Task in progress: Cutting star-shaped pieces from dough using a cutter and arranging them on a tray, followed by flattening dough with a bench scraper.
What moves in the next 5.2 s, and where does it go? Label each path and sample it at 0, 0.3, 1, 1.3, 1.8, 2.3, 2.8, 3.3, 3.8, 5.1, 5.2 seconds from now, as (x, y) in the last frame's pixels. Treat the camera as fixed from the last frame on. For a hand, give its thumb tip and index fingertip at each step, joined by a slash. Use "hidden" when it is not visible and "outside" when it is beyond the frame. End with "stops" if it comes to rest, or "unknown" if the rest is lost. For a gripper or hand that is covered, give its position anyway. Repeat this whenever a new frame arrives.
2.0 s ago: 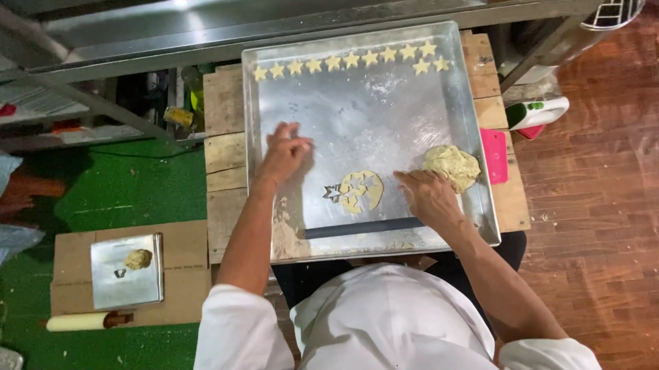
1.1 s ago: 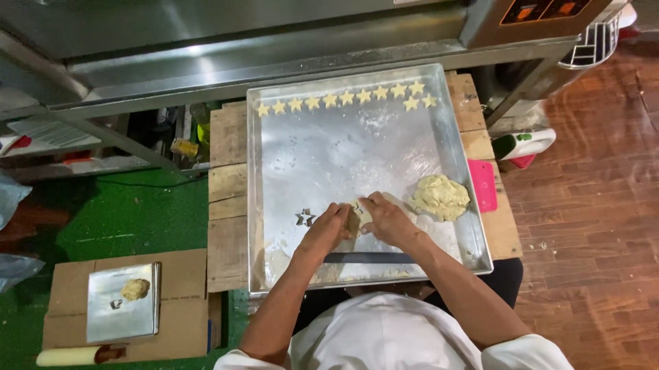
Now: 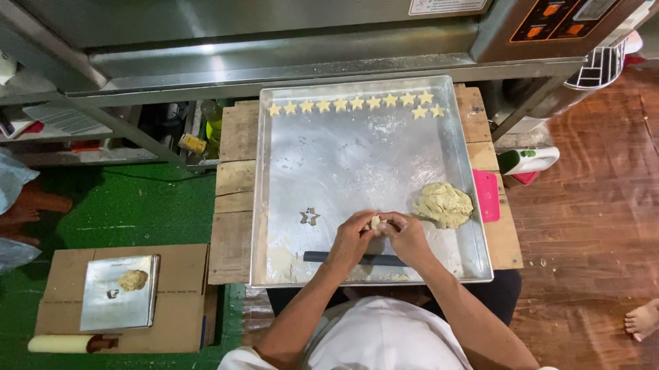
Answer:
small piece of dough: (377, 223) (377, 215) (356, 231) (367, 237) hidden hidden hidden hidden hidden (382, 211) (385, 214)
left hand: (376, 230)/(377, 212) (379, 218)/(379, 209) (360, 223)/(366, 221) (372, 229)/(378, 229) (422, 224)/(425, 199) (426, 225)/(428, 200) (428, 217)/(426, 211) (436, 216)/(431, 211) (408, 194)/(410, 181) (382, 203)/(387, 203) (382, 202)/(387, 202)
right hand: (379, 225)/(376, 217) (385, 216)/(385, 210) (437, 216)/(438, 211) (431, 213)/(437, 198) (440, 205)/(438, 196) (441, 219)/(436, 201) (457, 213)/(448, 202) (477, 201)/(461, 196) (441, 217)/(437, 202) (388, 220)/(393, 200) (389, 219)/(392, 203)

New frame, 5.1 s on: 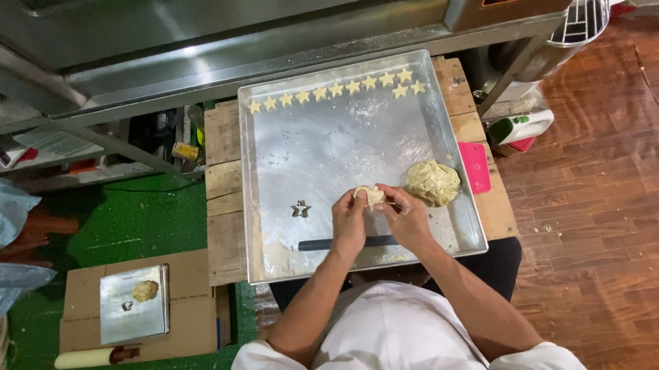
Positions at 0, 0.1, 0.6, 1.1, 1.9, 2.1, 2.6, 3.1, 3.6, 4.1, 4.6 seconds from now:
small piece of dough: (369, 196) (372, 199) (377, 206) (375, 205) (358, 208) (360, 213) (366, 210) (363, 191) (367, 190) (372, 190) (373, 195)
left hand: (367, 188)/(373, 188) (368, 187)/(372, 187) (360, 195)/(374, 193) (360, 196)/(362, 198) (343, 188)/(358, 179) (347, 192)/(366, 190) (357, 188)/(355, 169) (341, 176)/(372, 181) (347, 173)/(368, 179) (363, 184)/(368, 173) (367, 186)/(372, 183)
right hand: (375, 204)/(378, 184) (377, 204)/(379, 187) (376, 210)/(378, 193) (390, 198)/(374, 190) (358, 215)/(364, 195) (365, 215)/(364, 202) (371, 209)/(363, 198) (375, 188)/(373, 198) (377, 192)/(374, 186) (372, 199)/(380, 181) (378, 190)/(382, 184)

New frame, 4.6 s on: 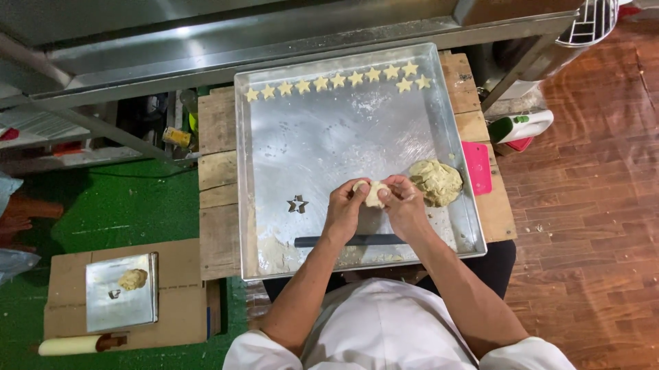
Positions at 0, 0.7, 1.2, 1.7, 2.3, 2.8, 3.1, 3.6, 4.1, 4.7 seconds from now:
left hand: (367, 184)/(372, 181) (374, 193)/(373, 183) (360, 195)/(367, 185) (363, 187)/(369, 188) (360, 183)/(362, 178) (366, 192)/(362, 180) (362, 186)/(367, 178) (369, 199)/(363, 171) (364, 182)/(363, 179) (355, 190)/(362, 179)
right hand: (378, 187)/(382, 182) (376, 194)/(378, 182) (363, 203)/(381, 171) (371, 192)/(373, 184) (368, 199)/(369, 179) (373, 198)/(379, 179) (384, 183)/(383, 170) (370, 198)/(375, 174) (367, 192)/(371, 205) (369, 201)/(385, 165)

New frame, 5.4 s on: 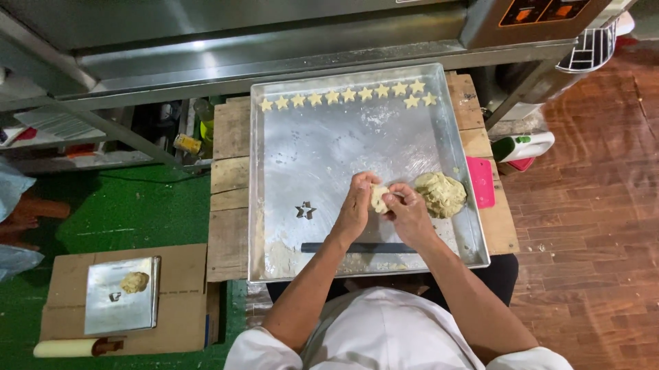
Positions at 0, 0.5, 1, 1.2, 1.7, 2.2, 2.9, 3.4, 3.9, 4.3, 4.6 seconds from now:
small piece of dough: (379, 197) (383, 199) (367, 198) (368, 201) (370, 205) (373, 204) (368, 204) (369, 198) (372, 202) (376, 208) (375, 211)
left hand: (363, 182)/(375, 182) (367, 191)/(380, 175) (353, 184)/(367, 201) (350, 184)/(366, 199) (359, 187)/(360, 185) (355, 189)/(369, 193) (371, 203)/(362, 189) (368, 204)/(363, 187) (365, 197)/(366, 186) (372, 212)/(361, 185) (370, 211)/(370, 200)
right hand: (384, 193)/(388, 190) (380, 205)/(387, 192) (369, 196)/(372, 192) (363, 211)/(373, 183) (373, 198)/(370, 202) (370, 207)/(371, 190) (381, 204)/(370, 188) (371, 206)/(374, 184) (375, 204)/(373, 194) (383, 211)/(381, 191) (378, 216)/(379, 200)

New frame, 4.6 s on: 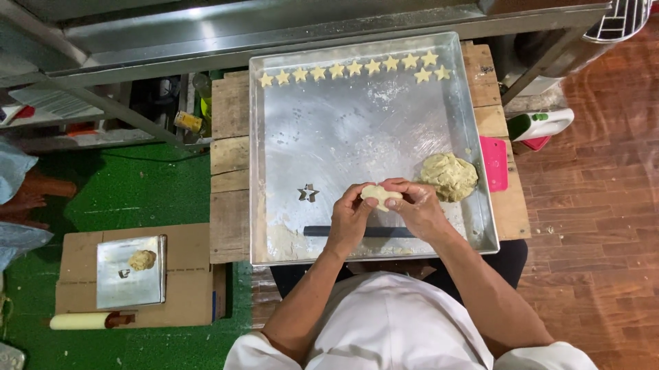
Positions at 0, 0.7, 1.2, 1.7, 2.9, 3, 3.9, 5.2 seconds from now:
small piece of dough: (380, 196) (379, 185) (378, 183) (370, 181) (379, 194) stops
left hand: (375, 196)/(375, 185) (367, 190)/(374, 170) (369, 177)/(373, 174) (369, 186)/(367, 172) (367, 177)/(374, 193) (364, 175)/(375, 187) (372, 183)/(376, 171) (374, 193)/(375, 175)
right hand: (383, 202)/(384, 184) (385, 194)/(385, 166) (381, 185)/(382, 179) (391, 181)/(384, 171) (382, 193)/(379, 180) (384, 188)/(381, 178) (380, 194)/(378, 183) (385, 199)/(384, 176)

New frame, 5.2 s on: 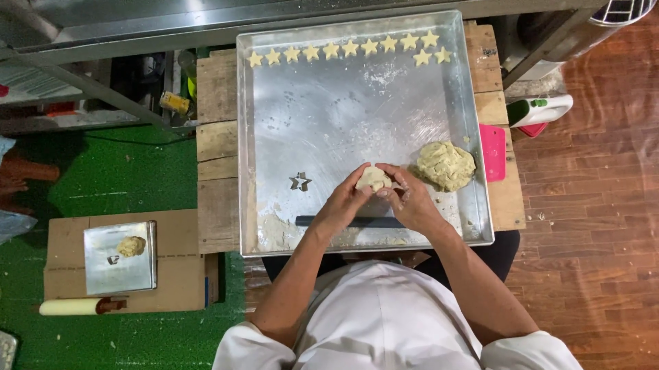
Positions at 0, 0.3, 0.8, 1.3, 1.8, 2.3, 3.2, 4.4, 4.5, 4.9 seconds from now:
small piece of dough: (374, 180) (374, 180) (367, 186) (370, 180) (372, 184) (370, 181) (382, 176) (375, 182) (375, 187) (384, 191)
left hand: (370, 184)/(371, 164) (378, 182)/(377, 169) (359, 169)/(367, 165) (378, 196)/(365, 165) (367, 176)/(370, 171) (370, 180)/(370, 167) (371, 179)/(374, 157) (366, 182)/(371, 169) (375, 186)/(373, 173) (372, 175)/(379, 190)
right hand: (381, 189)/(380, 165) (382, 180)/(381, 172) (377, 193)/(373, 173) (376, 192)/(379, 169) (374, 180)/(375, 176) (378, 185)/(379, 170) (401, 174)/(395, 172) (375, 199)/(386, 180) (373, 203)/(390, 169) (374, 202)/(385, 186)

